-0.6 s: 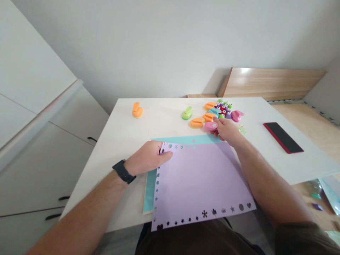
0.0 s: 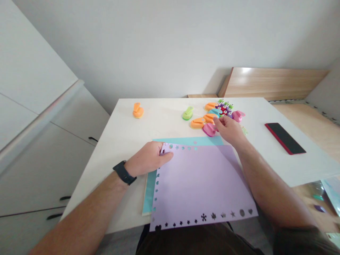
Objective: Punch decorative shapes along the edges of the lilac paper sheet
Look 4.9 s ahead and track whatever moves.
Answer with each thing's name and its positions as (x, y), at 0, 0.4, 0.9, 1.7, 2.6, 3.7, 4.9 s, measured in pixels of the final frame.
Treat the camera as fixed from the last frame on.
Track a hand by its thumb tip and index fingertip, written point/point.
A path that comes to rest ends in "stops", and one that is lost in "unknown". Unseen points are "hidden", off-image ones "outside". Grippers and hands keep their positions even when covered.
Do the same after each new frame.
lilac paper sheet: (200, 183) (199, 183) (199, 184) hidden (199, 185) (197, 186) (184, 194)
right hand: (215, 118)/(217, 125) (197, 144)/(196, 142) (198, 142)/(196, 144) (209, 146)/(201, 145) (240, 139)/(233, 136) (235, 139)/(231, 139) (127, 110)/(139, 108)

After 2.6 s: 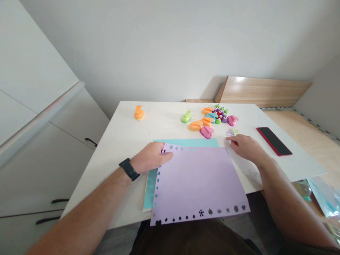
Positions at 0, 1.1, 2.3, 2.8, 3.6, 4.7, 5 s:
lilac paper sheet: (197, 181) (195, 183) (183, 190) (192, 187) (198, 177) (195, 170) (195, 169)
orange craft punch: (139, 113) (139, 113) (138, 114) (146, 112) (205, 127) stops
left hand: (172, 155)/(170, 159) (170, 156)/(166, 160) (168, 155)/(166, 159) (168, 156)/(167, 158) (172, 151)/(169, 156) (173, 144)/(165, 152) (173, 143)/(165, 152)
right hand: (234, 141)/(228, 139) (230, 141)/(226, 141) (130, 112)/(141, 111) (146, 112)/(148, 109) (206, 128)/(204, 123) (207, 122)/(204, 125) (206, 122)/(204, 124)

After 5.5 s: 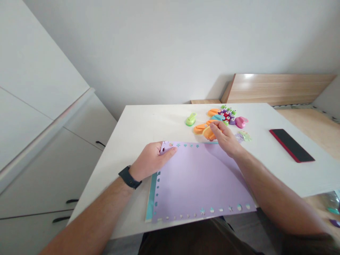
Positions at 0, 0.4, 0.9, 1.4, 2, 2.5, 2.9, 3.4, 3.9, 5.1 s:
orange craft punch: (210, 132) (211, 132) (210, 135) (210, 135) (209, 135) (208, 139) (207, 143) stops
right hand: (212, 125)/(209, 127) (213, 124)/(210, 127) (211, 126)/(209, 132) (211, 126)/(207, 132) (211, 126)/(207, 131) (208, 129)/(206, 137) (204, 133)/(204, 139) (203, 135)/(203, 141) (204, 135)/(207, 143) (204, 136)/(205, 142)

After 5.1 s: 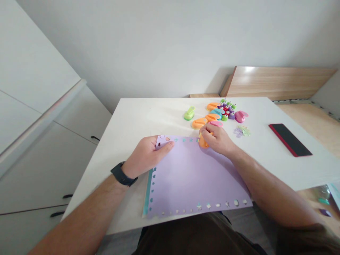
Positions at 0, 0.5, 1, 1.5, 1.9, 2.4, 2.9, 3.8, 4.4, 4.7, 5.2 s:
lilac paper sheet: (197, 174) (197, 174) (198, 175) (198, 177) (198, 176) (197, 176) (197, 176) (196, 177) (199, 184) (199, 190) (198, 197)
orange craft punch: (203, 140) (212, 130) (216, 126) (217, 126) (218, 124) (221, 124) (227, 125) (232, 127) (231, 128) (229, 131) (228, 133)
left hand: (174, 145)/(168, 151) (173, 144)/(169, 150) (175, 145)/(170, 150) (176, 146)/(170, 151) (175, 146)/(169, 152) (174, 146)/(168, 153) (174, 145)/(168, 152) (173, 146)/(167, 152) (175, 153)/(167, 159) (174, 159)/(165, 164) (175, 162)/(163, 166)
right hand: (203, 131)/(204, 137) (215, 121)/(210, 126) (221, 115)/(214, 120) (225, 113)/(215, 119) (225, 111)/(214, 119) (227, 110)/(217, 118) (229, 113)/(219, 119) (230, 115)/(222, 122) (231, 117)/(221, 123) (229, 117)/(219, 124) (229, 118)/(224, 126)

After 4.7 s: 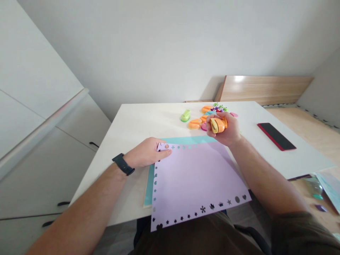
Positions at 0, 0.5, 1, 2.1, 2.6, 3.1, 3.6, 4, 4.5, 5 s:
lilac paper sheet: (195, 179) (194, 185) (192, 184) (194, 191) (190, 190) (187, 198) (188, 196) (187, 194) (186, 196) (189, 178)
orange craft punch: (218, 125) (219, 127) (220, 125) (218, 125) (217, 125) (214, 133) (212, 142) (215, 139) (229, 127) (229, 121)
left hand: (172, 152)/(163, 158) (172, 155)/(162, 159) (171, 152)/(165, 155) (172, 158)/(167, 163) (171, 154)/(168, 159) (169, 158)/(165, 162) (169, 157)/(165, 162) (169, 158)/(166, 161) (170, 156)/(166, 160) (169, 149)/(166, 150)
right hand: (218, 114)/(210, 120) (217, 114)/(214, 121) (218, 113)/(217, 120) (215, 113)/(211, 122) (215, 114)/(209, 123) (207, 120)/(206, 133) (200, 130)/(203, 143) (203, 127)/(206, 138) (224, 116)/(224, 123) (229, 110)/(225, 118)

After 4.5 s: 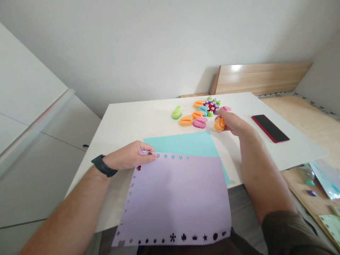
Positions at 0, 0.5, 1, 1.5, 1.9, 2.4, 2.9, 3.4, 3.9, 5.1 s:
lilac paper sheet: (176, 197) (179, 179) (179, 174) (179, 169) (179, 170) (178, 170) (178, 171) (179, 172) (179, 173) (179, 178)
orange craft punch: (219, 124) (219, 118) (211, 118) (209, 122) (207, 125) (203, 122) stops
turquoise paper sheet: (182, 145) (182, 145) (182, 145) (182, 145) (182, 145) (182, 145) (182, 145) (171, 134) (170, 134) (165, 140)
left hand: (158, 158)/(155, 162) (156, 151)/(156, 152) (155, 144)/(153, 146) (154, 141)/(152, 144) (154, 142)/(152, 144) (153, 141)/(153, 144) (153, 142)/(152, 140) (157, 148)/(154, 140) (157, 148)/(153, 142) (158, 152)/(154, 150)
right hand: (216, 111)/(216, 118) (220, 105)/(217, 114) (213, 109)/(212, 117) unknown

